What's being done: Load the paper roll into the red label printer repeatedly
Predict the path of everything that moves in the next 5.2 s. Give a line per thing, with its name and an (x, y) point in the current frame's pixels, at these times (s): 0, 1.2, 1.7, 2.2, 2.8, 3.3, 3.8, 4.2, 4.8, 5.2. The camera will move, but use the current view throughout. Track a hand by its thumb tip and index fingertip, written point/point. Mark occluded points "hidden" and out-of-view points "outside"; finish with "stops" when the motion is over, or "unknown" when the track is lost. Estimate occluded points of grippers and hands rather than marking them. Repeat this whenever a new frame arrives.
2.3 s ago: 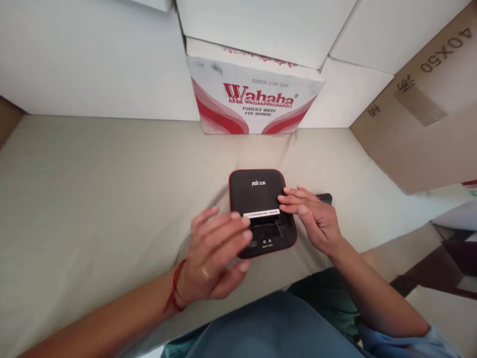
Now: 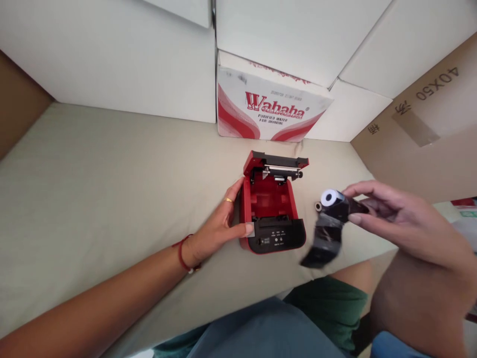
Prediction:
black paper roll with white core: (335, 206) (301, 249) stops
black paper roll with white core: (319, 207) (297, 216) (266, 196) (267, 202) stops
left hand: (254, 225)/(250, 176) (254, 225)/(250, 176) (254, 225)/(250, 176) (252, 223)/(242, 175) (264, 248)/(285, 240) (261, 250)/(295, 245) (250, 222)/(247, 175) (252, 229)/(238, 169) (255, 228)/(245, 170) (254, 229)/(246, 172)
right hand: (339, 214)/(333, 201) (300, 221)/(281, 211) (268, 201)/(256, 194) (296, 257)/(280, 252) (329, 157)/(306, 144) (305, 214)/(283, 207) (313, 233)/(285, 207) (300, 276)/(279, 247) (283, 198)/(273, 201) (273, 204)/(270, 203)

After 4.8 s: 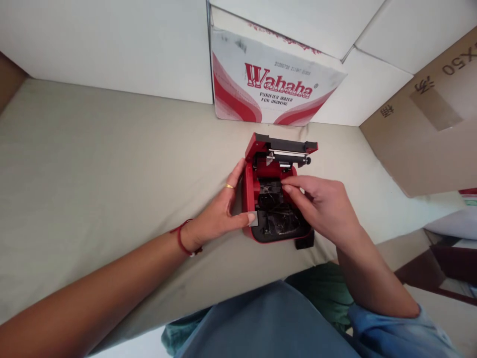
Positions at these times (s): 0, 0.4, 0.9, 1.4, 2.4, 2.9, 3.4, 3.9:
black paper roll with white core: (305, 240) (305, 240) (305, 240) (308, 202) (269, 188) (282, 215) stops
black paper roll with white core: (271, 189) (269, 189) (350, 210) (347, 208) (337, 202) stops
left hand: (258, 218)/(246, 155) (257, 219)/(247, 158) (254, 217)/(251, 159) (255, 214)/(253, 161) (267, 246)/(286, 222) (266, 247)/(296, 243) (267, 246)/(298, 254) (244, 219)/(270, 195)
right hand: (287, 186)/(276, 189) (276, 193)/(273, 190) (344, 211)/(337, 204) (302, 203)/(290, 196) (277, 188)/(267, 184) (338, 139)/(321, 137) (324, 194)/(288, 184) (312, 211)/(285, 198)

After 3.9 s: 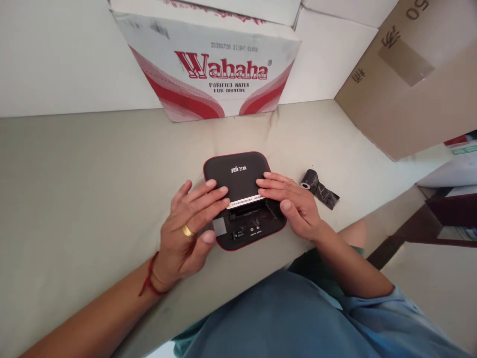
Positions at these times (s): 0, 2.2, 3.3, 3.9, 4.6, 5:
red and black label printer: (244, 199) (245, 192) stops
black paper roll with white core: (250, 218) (309, 175) (286, 188) stops
black paper roll with white core: (310, 181) (310, 181) (341, 249) (244, 182) (238, 187) (238, 187)
left hand: (209, 231)/(228, 200) (228, 221)/(215, 163) (228, 220)/(217, 162) (229, 221)/(218, 164) (242, 251)/(259, 234) (245, 245)/(262, 234)
right hand: (280, 205)/(252, 196) (307, 187)/(300, 171) (354, 259)/(322, 249) (251, 184)/(236, 177) (272, 259)/(253, 237) (294, 115)/(264, 106)

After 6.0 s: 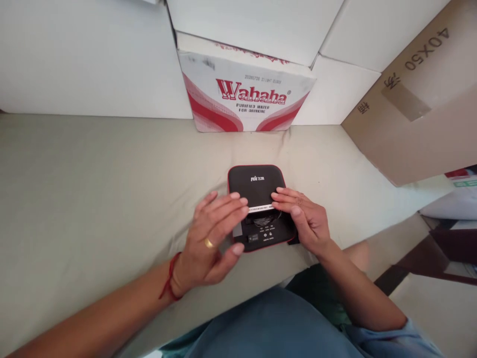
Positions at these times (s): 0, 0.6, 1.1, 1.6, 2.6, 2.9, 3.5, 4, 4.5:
red and black label printer: (260, 207) (260, 208) (260, 208) (261, 199) stops
black paper roll with white core: (294, 240) (294, 240) (294, 240) (294, 240) (294, 240) (294, 240) (345, 252) (257, 191) (252, 197)
black paper roll with white core: (264, 218) (264, 218) (264, 218) (264, 218) (325, 206) (312, 195) (316, 194) stops
left hand: (237, 243)/(248, 212) (233, 226)/(250, 213) (236, 229)/(221, 168) (241, 231)/(233, 169) (242, 226)/(236, 169) (239, 226)/(234, 170) (239, 227)/(237, 172) (245, 256)/(247, 219) (257, 253)/(272, 238)
right hand: (290, 209)/(267, 207) (298, 215)/(268, 205) (293, 270)/(270, 250) (282, 212)/(266, 212) (324, 206)/(321, 206) (303, 194)/(295, 189) (344, 251)/(318, 239) (266, 195)/(259, 184) (264, 193)/(260, 196)

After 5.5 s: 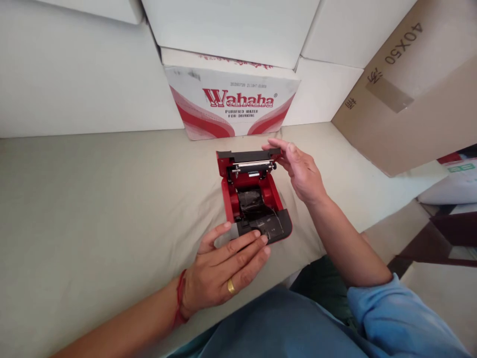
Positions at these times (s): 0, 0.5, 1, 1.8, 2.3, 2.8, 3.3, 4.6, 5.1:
red and black label printer: (253, 199) (253, 205) (253, 212) (256, 211) (257, 208) (257, 198) (259, 200) hidden hidden
black paper roll with white core: (250, 199) (250, 199) (250, 199) (250, 199) (250, 199) (250, 200) (316, 192) (296, 237) (296, 237)
black paper roll with white core: (310, 190) (310, 190) (310, 190) (310, 190) (310, 190) (310, 190) (310, 190) (306, 251) (250, 195)
left hand: (251, 257)/(272, 255) (247, 257)/(266, 259) (222, 230)/(245, 208) (235, 232)/(221, 175) (238, 231)/(225, 177) (236, 232)/(228, 178) (237, 230)/(229, 178) unknown
right hand: (289, 143)/(264, 141) (298, 189)/(275, 199) (293, 199)/(277, 213) (287, 255)/(268, 243) (284, 246)/(270, 241) (257, 195)/(254, 197) (314, 197)/(306, 187) (309, 250)/(291, 246) (256, 196)/(248, 192)

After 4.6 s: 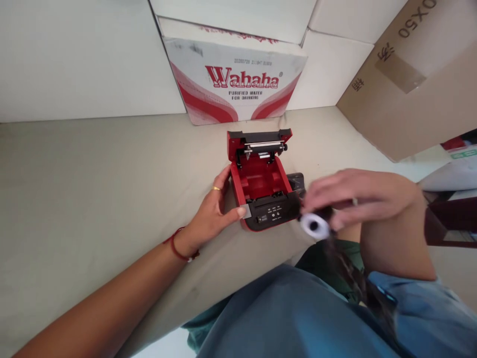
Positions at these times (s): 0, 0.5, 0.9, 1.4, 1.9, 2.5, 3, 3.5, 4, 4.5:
black paper roll with white core: (317, 224) (257, 179) stops
right hand: (320, 223)/(301, 221) (262, 179)/(254, 176) (262, 186)/(250, 185) (292, 219)/(278, 211) (318, 141)/(299, 137) (298, 181)/(275, 182) (305, 184)/(276, 176) (299, 245)/(275, 218) (297, 236)/(277, 219) (271, 174)/(265, 179)

